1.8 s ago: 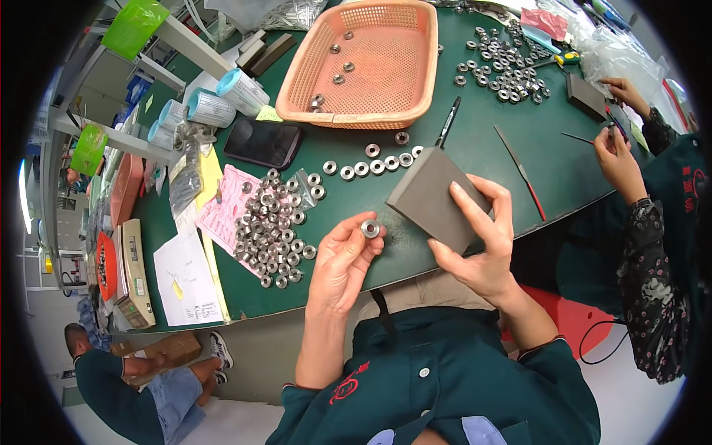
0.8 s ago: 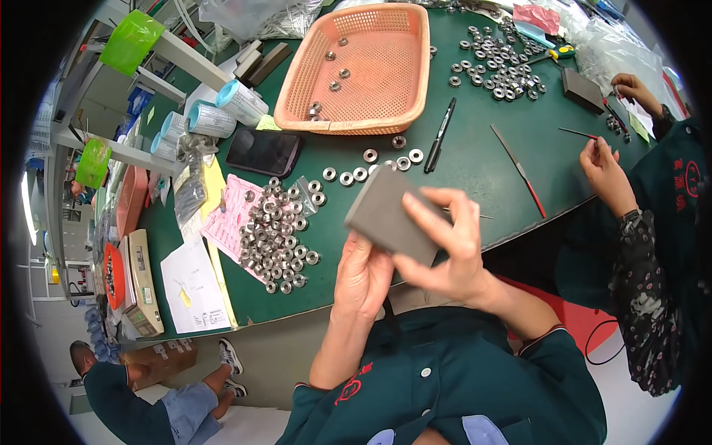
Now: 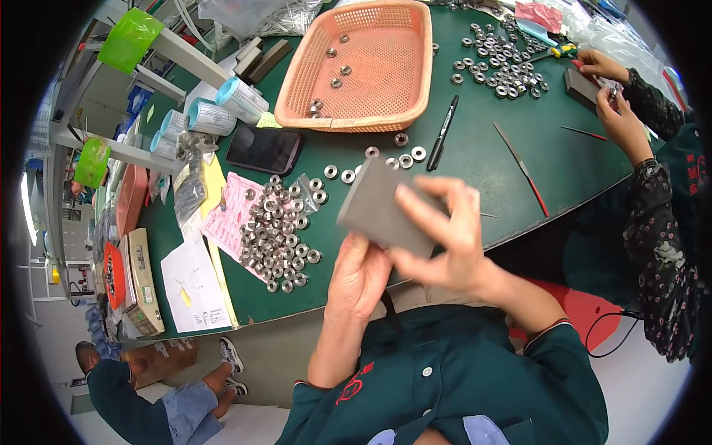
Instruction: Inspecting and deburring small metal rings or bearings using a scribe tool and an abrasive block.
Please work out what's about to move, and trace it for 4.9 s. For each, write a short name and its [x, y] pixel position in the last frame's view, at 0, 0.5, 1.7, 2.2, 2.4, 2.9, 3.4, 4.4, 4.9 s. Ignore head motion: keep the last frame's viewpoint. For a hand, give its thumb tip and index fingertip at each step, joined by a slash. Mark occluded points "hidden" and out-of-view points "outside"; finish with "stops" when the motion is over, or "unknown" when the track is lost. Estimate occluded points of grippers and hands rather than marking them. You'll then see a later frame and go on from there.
small steel ring: hidden [370, 230] [371, 225] [374, 222] [375, 226] [380, 237] [385, 249] [370, 229] [370, 226]
gray abrasive block: [389, 209] [431, 179] [438, 196] [434, 200] [399, 231] [384, 225] [406, 190] [434, 200] [430, 206]
left hand: [355, 229]/[368, 205] [348, 225]/[370, 218] [371, 234]/[370, 208] [369, 232]/[368, 207] [371, 233]/[371, 213] [368, 248]/[364, 223] [370, 256]/[378, 236] [358, 234]/[362, 215] [357, 231]/[364, 213]
right hand: [398, 251]/[402, 191] [428, 220]/[445, 161] [438, 237]/[450, 181] [435, 240]/[445, 184] [410, 274]/[405, 216] [398, 269]/[393, 210] [413, 236]/[422, 173] [438, 245]/[447, 186] [433, 250]/[440, 191]

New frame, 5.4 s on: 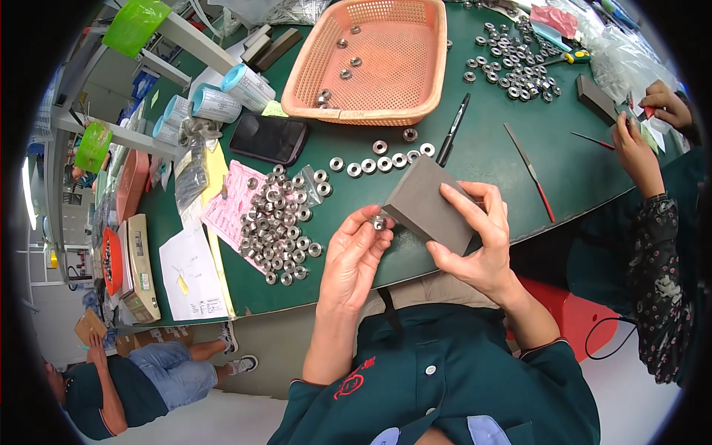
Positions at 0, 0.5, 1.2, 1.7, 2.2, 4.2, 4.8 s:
small steel ring: [379, 222] [379, 224] [367, 224] [365, 221] [359, 232] [367, 232] [376, 237]
gray abrasive block: [434, 209] [430, 214] [420, 220] [417, 219] [401, 220] [400, 182] [399, 183]
left hand: [366, 226]/[374, 210] [363, 225]/[374, 214] [376, 234]/[371, 216] [375, 230]/[372, 213] [366, 239]/[362, 224] [368, 242]/[365, 224] [378, 250]/[374, 224]

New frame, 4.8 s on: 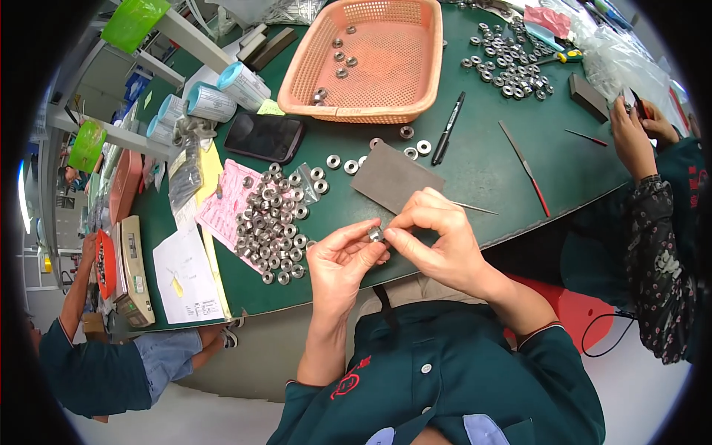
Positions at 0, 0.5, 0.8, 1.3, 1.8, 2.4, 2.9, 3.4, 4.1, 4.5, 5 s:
small steel ring: [375, 234] [384, 236] [384, 238] [363, 231] [364, 231] [361, 229] [367, 240] [360, 229] stops
gray abrasive block: [397, 178] [397, 178] [397, 178] [397, 183] [396, 184] [414, 210] [407, 208] [421, 212] [417, 221] [419, 220] [419, 214]
left hand: [377, 246]/[373, 220] [386, 248]/[379, 221] [382, 248]/[384, 222] [349, 232]/[366, 219] [346, 229]/[363, 216] [345, 231]/[357, 216] [342, 234]/[362, 232] [343, 230]/[359, 220] [346, 228]/[365, 224] [348, 225]/[367, 229] [347, 218]/[361, 232]
right hand: [390, 234]/[393, 231] [394, 237]/[396, 236] [400, 223]/[405, 223] [410, 225]/[414, 176] [405, 221]/[405, 171] [431, 253]/[424, 200] [423, 251]/[418, 203] [436, 251]/[432, 202] [431, 256]/[422, 220] [435, 254]/[427, 218] [436, 252]/[427, 208]

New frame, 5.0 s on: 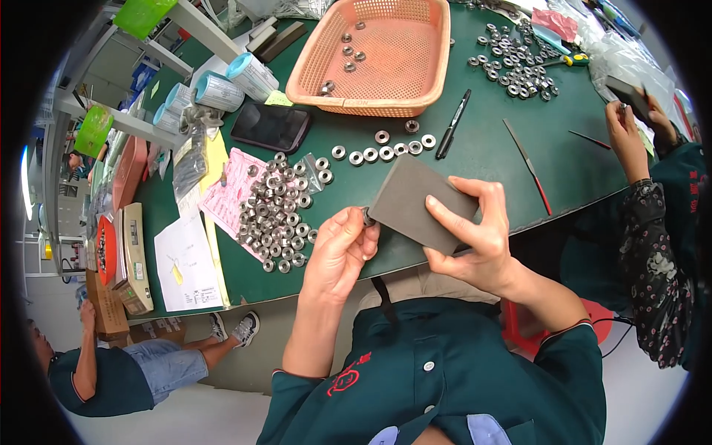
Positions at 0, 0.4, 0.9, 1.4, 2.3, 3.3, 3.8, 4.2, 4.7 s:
small steel ring: [367, 217] [368, 217] [367, 216] [371, 218] [388, 214] [380, 213] [378, 213] [373, 207] [378, 211]
gray abrasive block: [422, 205] [420, 206] [420, 204] [432, 198] [444, 211] [449, 190] [453, 190] [443, 188] [433, 192]
left hand: [350, 207]/[363, 222] [352, 207]/[367, 219] [350, 212]/[368, 210] [354, 215]/[372, 214] [374, 210]/[391, 210] [363, 207]/[383, 210] [365, 210]/[378, 206] [352, 201]/[380, 200] [353, 202]/[382, 211]
right hand: [437, 245]/[429, 199] [436, 250]/[424, 204] [438, 239]/[429, 195] [445, 233]/[438, 195] [456, 247]/[451, 211] [457, 227]/[457, 185] [460, 232]/[461, 186] [455, 232]/[454, 182] [447, 236]/[442, 188]

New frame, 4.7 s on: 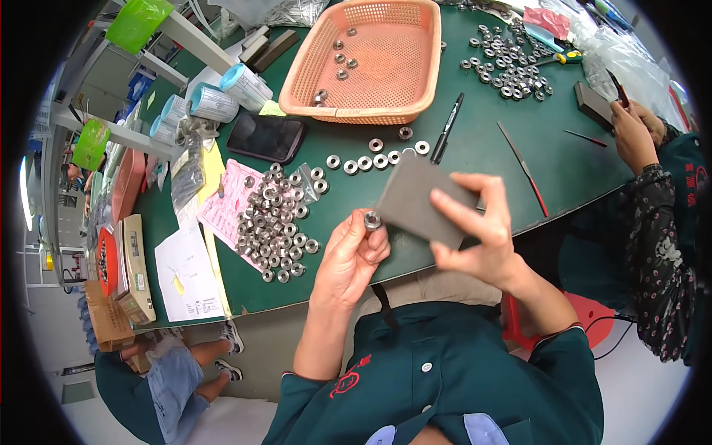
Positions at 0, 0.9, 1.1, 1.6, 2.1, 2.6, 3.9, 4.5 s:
small steel ring: [373, 220] [364, 234] [386, 244] [381, 241] [359, 246] [356, 246] [363, 262] [342, 254]
gray abrasive block: [426, 200] [370, 205] stops
thin red-handled needle file: hidden [451, 201] [444, 195] [445, 191] [469, 211] [453, 264] [413, 272] [422, 262]
left hand: [348, 212]/[377, 220] [339, 230]/[361, 220] [365, 247]/[383, 224] [365, 246]/[376, 222] [339, 240]/[355, 233] [336, 244]/[354, 232] [335, 251]/[363, 265] [314, 243]/[336, 260]
right hand: [442, 243]/[435, 196] [444, 204]/[446, 200] [451, 204]/[446, 197] [449, 198]/[447, 190] [476, 216]/[475, 210] [454, 268]/[466, 255] [397, 279]/[398, 268] [436, 265]/[430, 257]

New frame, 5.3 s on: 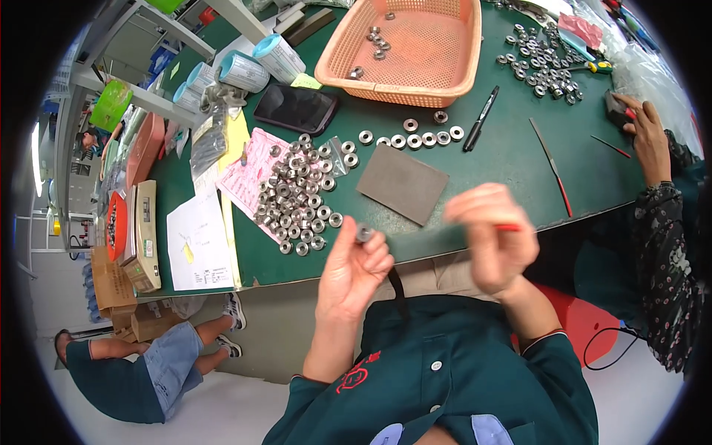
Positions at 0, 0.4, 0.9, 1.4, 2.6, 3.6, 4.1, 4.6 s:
small steel ring: [364, 234] [368, 226] [381, 237] [373, 231] [366, 237] [365, 237] [354, 238] [360, 212]
thin red-handled needle file: [467, 225] [456, 245] [431, 240] [455, 251] [426, 259] [426, 264] [486, 246] [489, 253]
left hand: [338, 217]/[358, 236] [348, 232]/[361, 213] [367, 243]/[381, 225] [363, 240]/[365, 215] [371, 254]/[338, 193] [369, 252]/[339, 194] [363, 259]/[328, 206] [352, 221]/[349, 197]
right hand: [462, 220]/[464, 219] [462, 249]/[468, 245] [428, 243]/[432, 236] [458, 252]/[464, 248] [430, 274]/[430, 268] [428, 280]/[431, 274] [508, 256]/[505, 251] [524, 271]/[516, 255]

